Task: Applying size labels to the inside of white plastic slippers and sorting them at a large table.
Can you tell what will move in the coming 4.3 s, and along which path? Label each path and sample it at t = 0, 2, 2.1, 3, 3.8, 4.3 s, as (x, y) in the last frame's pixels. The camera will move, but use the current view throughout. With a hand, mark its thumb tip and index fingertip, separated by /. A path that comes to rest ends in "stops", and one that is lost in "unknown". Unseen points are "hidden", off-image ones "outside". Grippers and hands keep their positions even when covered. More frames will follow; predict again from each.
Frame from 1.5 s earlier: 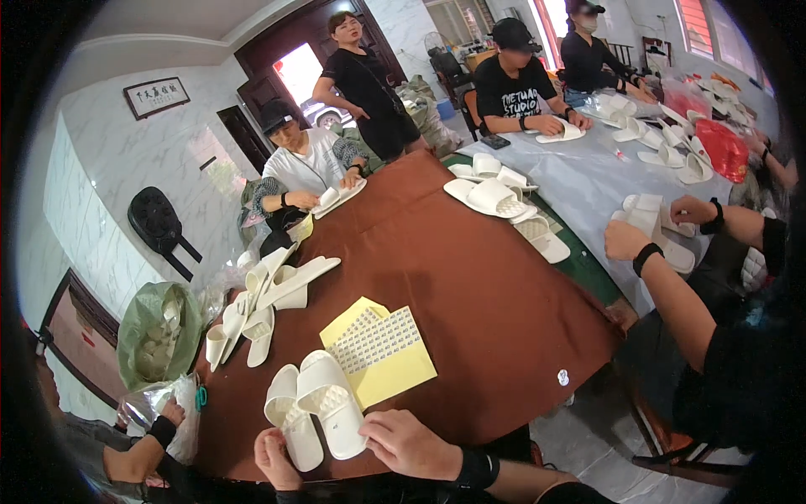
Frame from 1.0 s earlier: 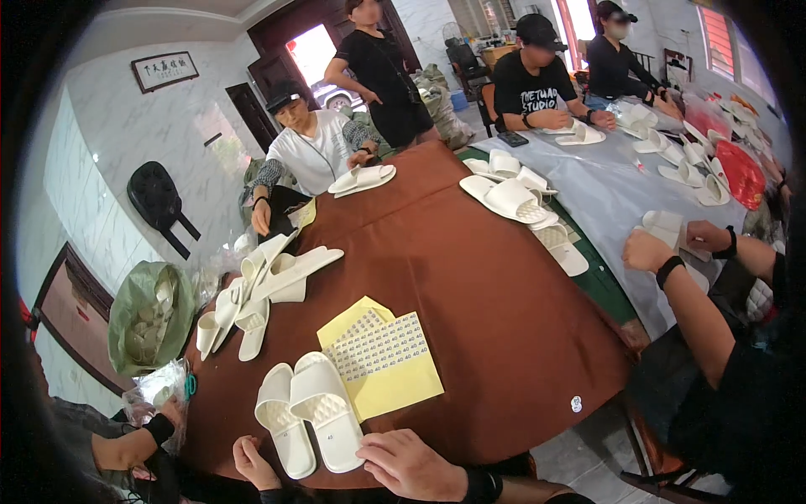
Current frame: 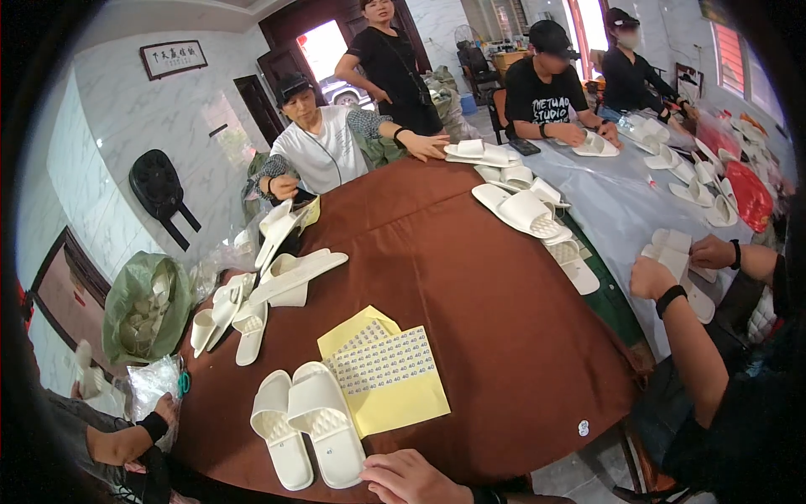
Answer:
left hand: outside outside outside outside (306, 474)/(305, 465) (338, 473)/(336, 459)
right hand: (371, 487)/(365, 477) (368, 460)/(364, 454) (368, 457)/(365, 451) (381, 451)/(378, 444) (385, 448)/(383, 442) (388, 444)/(384, 435)

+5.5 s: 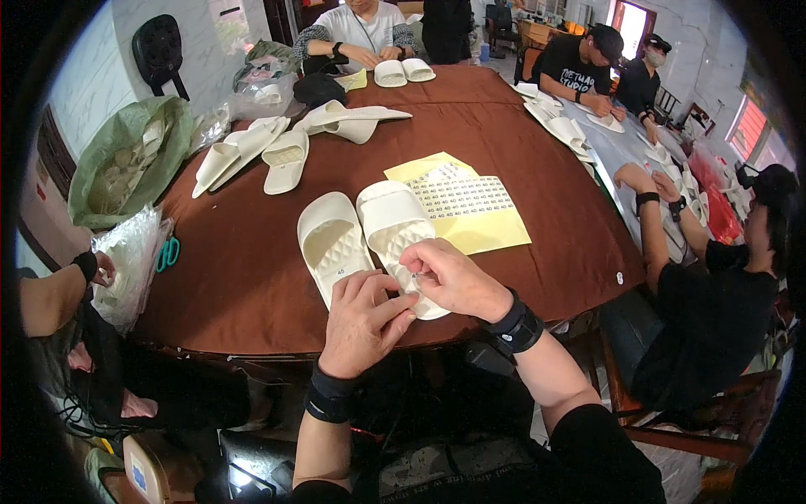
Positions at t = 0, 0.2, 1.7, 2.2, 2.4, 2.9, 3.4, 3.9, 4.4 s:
right hand: (424, 275)/(408, 260) (423, 273)/(406, 259) (432, 250)/(419, 234) (431, 255)/(417, 243) (431, 259)/(418, 246) (435, 252)/(423, 236) (427, 255)/(425, 238) (428, 256)/(421, 240) (420, 255)/(413, 241)

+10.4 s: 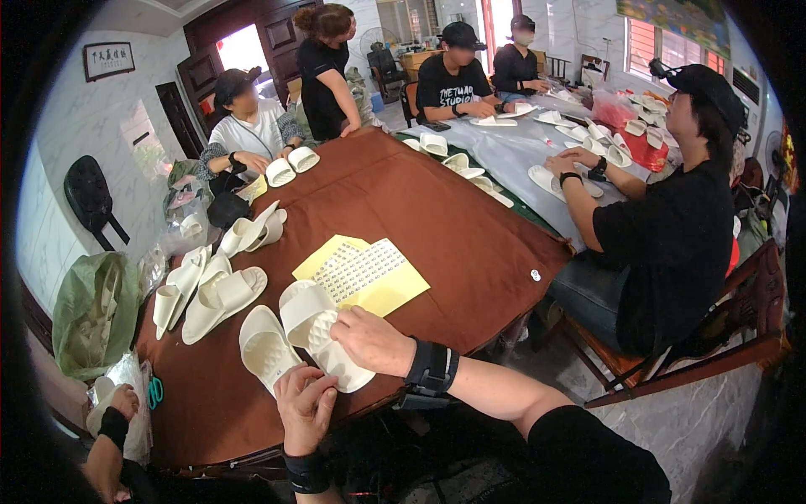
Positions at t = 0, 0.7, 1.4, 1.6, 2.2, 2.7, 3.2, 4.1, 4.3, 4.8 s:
white plastic slipper: (321, 333) (321, 333) (321, 333) (321, 333) (332, 333) (330, 341) (337, 357) (331, 374) (323, 348) (321, 338)
white plastic slipper: (270, 348) (270, 348) (270, 348) (270, 348) (270, 348) (283, 363) (286, 370) (274, 391) (269, 394) (285, 404)
left hand: (333, 391)/(333, 381) (335, 391)/(333, 380) (338, 386)/(336, 376) (340, 388)/(338, 378) (285, 393)/(281, 381) (261, 361)/(245, 332) (267, 360)/(254, 329) (255, 403)/(233, 374) (255, 405)/(235, 379) (260, 420)/(233, 398)
right hand: (345, 340)/(342, 337) (344, 340)/(341, 337) (361, 338)/(347, 339) (360, 334)/(347, 333) (328, 317)/(304, 294) (312, 331)/(288, 300) (317, 349)/(301, 305) (330, 363)/(314, 326) (326, 334)/(321, 298) (344, 320)/(352, 307)

